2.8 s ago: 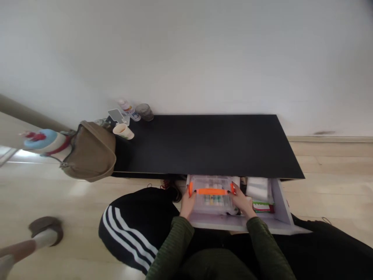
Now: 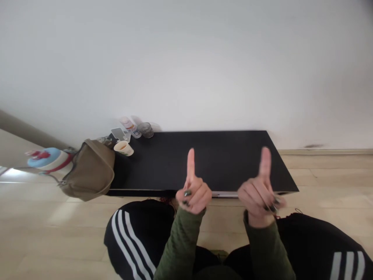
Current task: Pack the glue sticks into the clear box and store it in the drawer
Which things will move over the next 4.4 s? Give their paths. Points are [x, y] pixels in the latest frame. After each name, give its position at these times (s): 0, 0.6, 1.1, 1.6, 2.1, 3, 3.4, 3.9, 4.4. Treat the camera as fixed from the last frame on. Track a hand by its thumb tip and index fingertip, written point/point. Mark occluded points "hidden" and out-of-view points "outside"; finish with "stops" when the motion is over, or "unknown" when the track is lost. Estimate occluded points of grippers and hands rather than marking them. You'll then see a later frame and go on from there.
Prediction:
clear plastic box with orange latches: [208, 195] [208, 195] [208, 195] [208, 195] [209, 208] [250, 216] [225, 172] [221, 162] [221, 162]
clear lid with orange handle: hidden hidden hidden hidden [209, 204] [249, 210] [224, 167] [221, 157] [221, 157]
white drawer: [226, 194] [226, 194] [230, 200] [232, 202] [235, 224] [202, 206] [227, 194] stops
left hand: [190, 187]/[200, 163] [213, 188]/[212, 177] [212, 201]/[211, 183] [209, 206]/[214, 195] [219, 245]/[226, 238] [224, 219]/[226, 221] [203, 161]/[199, 165] [200, 146]/[200, 152] [199, 147]/[200, 152]
right hand: [271, 197]/[263, 157] [229, 198]/[228, 196] unknown

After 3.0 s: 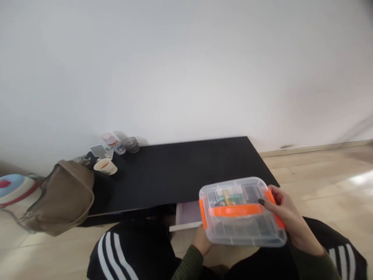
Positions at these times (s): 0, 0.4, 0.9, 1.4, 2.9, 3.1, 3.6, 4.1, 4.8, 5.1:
clear plastic box with orange latches: [240, 215] [215, 178] [210, 169] [210, 169] [192, 160] [192, 160] [190, 157] [188, 157] [183, 158] [183, 158]
clear lid with orange handle: [239, 210] [213, 173] [210, 165] [210, 166] [239, 153] stops
white drawer: [195, 218] [219, 202] stops
green glue stick: hidden hidden hidden hidden [199, 162] [199, 162] [194, 163] [190, 164] [208, 180] [221, 171]
green glue stick: hidden hidden hidden hidden [203, 160] [203, 160] [197, 159] [191, 159] [208, 176] [223, 166]
left hand: [219, 226]/[220, 229] [193, 170]/[189, 174] [189, 156]/[189, 162] [188, 157]/[189, 162] [170, 158]/[170, 163] [165, 160]/[166, 158] [196, 173]/[186, 175] [194, 170]/[185, 175] [205, 173]/[205, 171] [204, 172]/[202, 171]
right hand: [260, 200]/[265, 199] [230, 165]/[233, 164] [230, 162]/[226, 161] [227, 158]/[225, 151] [241, 166]/[234, 165] [242, 166]/[236, 166] unknown

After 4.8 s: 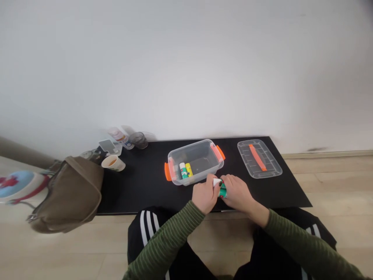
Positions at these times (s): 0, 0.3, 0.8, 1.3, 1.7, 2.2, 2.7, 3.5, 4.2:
green glue stick: [184, 171] [184, 171] [184, 171] [184, 171] [184, 171] [184, 171] [200, 180] [228, 196] [248, 176]
green glue stick: [223, 192] [238, 178] [233, 172] stops
green glue stick: [223, 186] [240, 172] [236, 167] [238, 167] [241, 169] stops
yellow glue stick: [189, 170] [189, 170] [189, 170] [189, 170] [189, 170] [189, 170] [203, 176] [228, 188] [251, 169]
white glue stick cap: hidden hidden hidden hidden hidden hidden hidden [223, 195] [219, 188]
white glue stick cap: [216, 182] [212, 180] [222, 177] [230, 174] [229, 172] [227, 170] stops
yellow glue stick cap: [188, 166] [188, 166] [188, 166] [188, 166] [188, 166] [188, 166] [200, 173] [221, 186] [214, 179]
left hand: [220, 183]/[219, 181] [218, 181]/[215, 179] [225, 183]/[225, 170] [224, 179]/[228, 175] [181, 164]/[179, 157] [180, 170]/[176, 156] [184, 172]/[180, 160] [224, 187]/[222, 187] [218, 180]/[217, 182]
right hand: [223, 188]/[221, 182] [240, 182]/[240, 175] [232, 175]/[238, 169] [238, 179]/[237, 170] [226, 184]/[224, 175] [202, 169]/[200, 166] unknown

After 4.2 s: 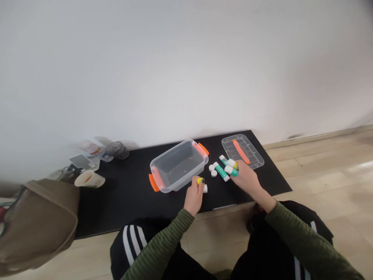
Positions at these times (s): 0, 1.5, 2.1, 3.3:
green glue stick: [233, 172] [224, 164] stops
white glue stick cap: [205, 188] [206, 175] [205, 174] [203, 173]
yellow glue stick cap: [199, 180] [213, 179] stops
left hand: [203, 181]/[203, 183] [205, 181]/[209, 170] [201, 179]/[204, 168] [207, 192]/[210, 187]
right hand: [231, 174]/[232, 167] [215, 181]/[214, 172] [213, 184]/[210, 184] [220, 190]/[215, 189]

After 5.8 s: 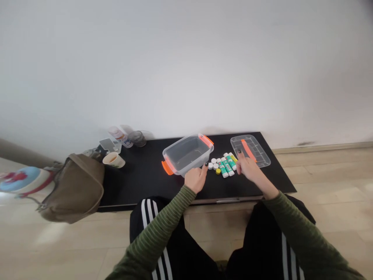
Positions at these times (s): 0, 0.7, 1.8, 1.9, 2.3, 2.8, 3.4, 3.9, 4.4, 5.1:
green glue stick: [227, 166] [227, 166] [225, 168] [224, 170] [223, 173] [222, 171] [219, 174] [215, 171] [207, 172] [203, 169]
white glue stick cap: [210, 166] [210, 166] [210, 162] [210, 162] [212, 163] [212, 163] [212, 166] [209, 160] [206, 159] [203, 159]
right hand: [238, 152]/[239, 173] [230, 168]/[231, 170] [228, 174]/[229, 174] [228, 177]/[227, 175] [227, 178]/[227, 174] [227, 177]/[226, 173] [224, 180]/[223, 179] [217, 175]/[217, 179] [228, 170]/[226, 168] [228, 168]/[226, 166]

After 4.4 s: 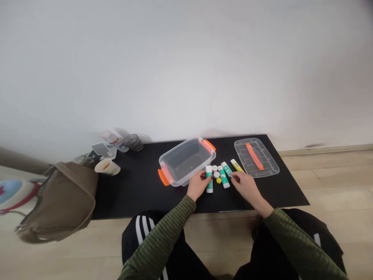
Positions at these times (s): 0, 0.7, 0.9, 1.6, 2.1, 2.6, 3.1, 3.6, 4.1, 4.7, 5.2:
green glue stick: [228, 171] [228, 171] [227, 171] [228, 170] [230, 170] [221, 176] [223, 179] [220, 179] [218, 183] [207, 177] [209, 181]
green glue stick: [209, 181] [205, 177] [205, 175] [206, 180] [207, 185] stops
white glue stick cap: [216, 174] [216, 174] [216, 174] [213, 176] [210, 169] [209, 169] [211, 171] [210, 173] [211, 174] [209, 168] [209, 168]
left hand: [212, 177]/[211, 173] [208, 175]/[204, 171] [209, 175]/[204, 171] [213, 178]/[215, 174] [213, 172]/[210, 167] [207, 169]/[210, 167] [210, 172]/[210, 166] [211, 174]/[211, 168] [213, 175]/[213, 169] [206, 178]/[203, 171] [205, 176]/[203, 171]
right hand: [233, 178]/[230, 176] [232, 176]/[230, 173] [232, 175]/[231, 173] [231, 175]/[232, 174] [233, 175]/[234, 175] [227, 183]/[224, 177] [229, 184]/[226, 177] [226, 187]/[223, 180] [222, 189]/[220, 186] [226, 180]/[223, 179] [226, 179]/[224, 174]

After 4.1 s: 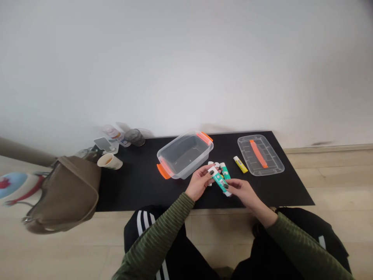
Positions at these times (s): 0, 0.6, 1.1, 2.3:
green glue stick: [221, 182] [209, 175] [211, 178] [211, 178]
left hand: [215, 173]/[215, 166] [207, 175]/[205, 167] [207, 173]/[205, 167] [215, 166]/[214, 164]
right hand: [225, 186]/[221, 183] [228, 178]/[225, 176] [228, 176]/[226, 171] [234, 180]/[232, 175]

